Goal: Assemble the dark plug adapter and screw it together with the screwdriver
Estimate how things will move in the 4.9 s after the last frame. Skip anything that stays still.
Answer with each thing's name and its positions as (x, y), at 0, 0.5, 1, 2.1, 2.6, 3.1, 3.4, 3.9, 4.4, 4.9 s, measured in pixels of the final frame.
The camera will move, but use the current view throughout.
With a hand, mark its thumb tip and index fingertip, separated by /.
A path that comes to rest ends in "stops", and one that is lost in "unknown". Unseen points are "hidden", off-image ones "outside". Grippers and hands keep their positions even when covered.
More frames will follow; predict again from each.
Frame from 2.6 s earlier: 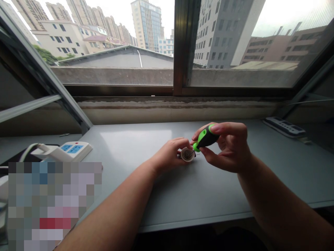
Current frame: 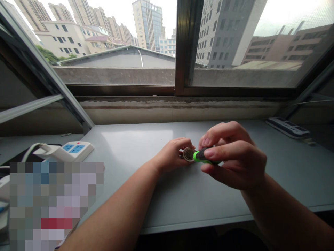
green and black screwdriver: (204, 156) (207, 149) (207, 146) (213, 138) (214, 141) (208, 142) (212, 144) (205, 146) (210, 146) (209, 148)
right hand: (201, 170)/(205, 163) (207, 164)/(211, 150) (215, 154)/(210, 147) (204, 148)/(217, 140) (218, 150)/(218, 141) (207, 149)/(209, 144) (209, 156)/(212, 151) (204, 159)/(209, 155) (207, 160)/(216, 154) (207, 166)/(214, 157)

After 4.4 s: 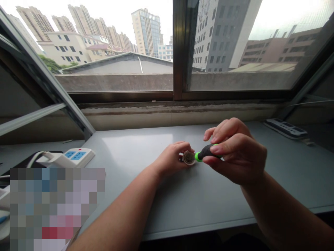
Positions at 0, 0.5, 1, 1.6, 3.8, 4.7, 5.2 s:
green and black screwdriver: (205, 153) (204, 155) (204, 158) (201, 159) (217, 140) stops
dark plug adapter with white bulb socket: (188, 158) (187, 158) (187, 158) (187, 158) (178, 145) (186, 159) (186, 159)
left hand: (192, 164)/(194, 158) (192, 165)/(193, 158) (192, 164)/(194, 158) (194, 164)/(194, 157) (187, 151)/(182, 141) (198, 170)/(190, 162) (195, 168)/(188, 161)
right hand: (206, 164)/(214, 159) (206, 170)/(212, 161) (213, 170)/(212, 165) (209, 168)/(212, 167) unknown

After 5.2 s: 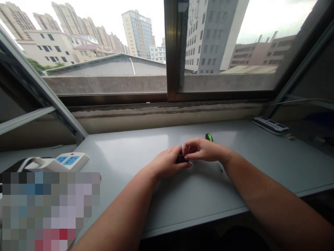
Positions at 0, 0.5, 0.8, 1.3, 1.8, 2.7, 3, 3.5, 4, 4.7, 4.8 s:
green and black screwdriver: (210, 139) (210, 139) (210, 139) (209, 122) (198, 125) (197, 125) (199, 126) (195, 129) (192, 127) (193, 129) (192, 131)
left hand: (190, 166)/(183, 160) (190, 164)/(182, 159) (190, 163)/(183, 159) (189, 161)/(186, 157) (190, 160)/(192, 154) (190, 161)/(192, 157) (190, 161)/(191, 158) stops
right hand: (186, 160)/(186, 158) (186, 159)/(186, 155) (202, 138)/(205, 133) (206, 124)/(215, 100) (197, 127)/(211, 97) (194, 129)/(207, 100) (195, 130)/(209, 103) (194, 132)/(199, 111) (193, 121)/(198, 112) (200, 120)/(199, 113) (201, 121)/(197, 114)

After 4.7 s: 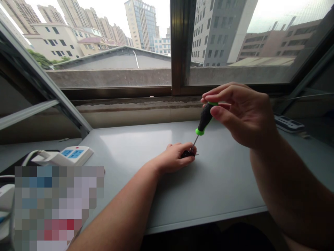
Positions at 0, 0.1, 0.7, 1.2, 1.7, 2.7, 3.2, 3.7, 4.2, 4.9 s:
right hand: (209, 115)/(209, 106) (211, 116)/(206, 107) (204, 119)/(207, 108) (207, 116)/(208, 111) (206, 114)/(209, 110) (202, 117)/(199, 108) (201, 117)/(209, 108) (208, 113)/(213, 109) (208, 114)/(209, 108) (205, 113)/(207, 108)

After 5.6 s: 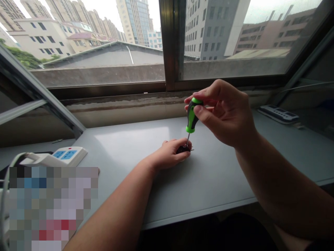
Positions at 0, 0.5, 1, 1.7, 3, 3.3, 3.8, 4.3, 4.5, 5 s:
green and black screwdriver: (192, 121) (194, 121) (192, 125) (203, 129) (197, 138) (198, 138) stops
dark plug adapter with white bulb socket: (184, 149) (184, 149) (185, 150) (183, 151) (182, 141) (180, 141) (178, 143) (181, 148) (182, 148) (178, 145)
left hand: (190, 154)/(191, 152) (190, 155)/(192, 152) (191, 155)/(192, 152) (184, 158)/(189, 147) (182, 149)/(178, 146) (182, 149)/(178, 143) (180, 151)/(183, 142) (183, 152)/(179, 145) (183, 152)/(180, 145) (179, 150)/(183, 134)
right hand: (193, 113)/(196, 105) (193, 114)/(202, 105) (194, 123)/(202, 110) (199, 110)/(203, 110) (192, 122)/(194, 121) stops

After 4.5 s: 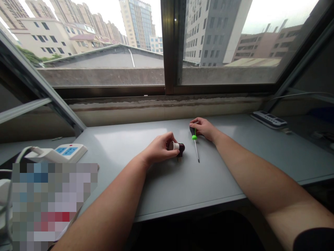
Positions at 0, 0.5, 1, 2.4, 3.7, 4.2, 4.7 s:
green and black screwdriver: (195, 140) (195, 141) (196, 141) (206, 125) (183, 135) (178, 139) (182, 139)
dark plug adapter with white bulb socket: (177, 148) (174, 145) (175, 143) (178, 147) hidden hidden (184, 154)
left hand: (179, 152)/(176, 145) (175, 150)/(179, 135) (180, 149)/(173, 141) (181, 152)/(181, 143) unknown
right hand: (189, 125)/(191, 124) (189, 126)/(191, 125) (189, 127)/(190, 125) (203, 104)/(200, 107) (175, 139)/(177, 130) (174, 149)/(173, 134) (187, 126)/(178, 132)

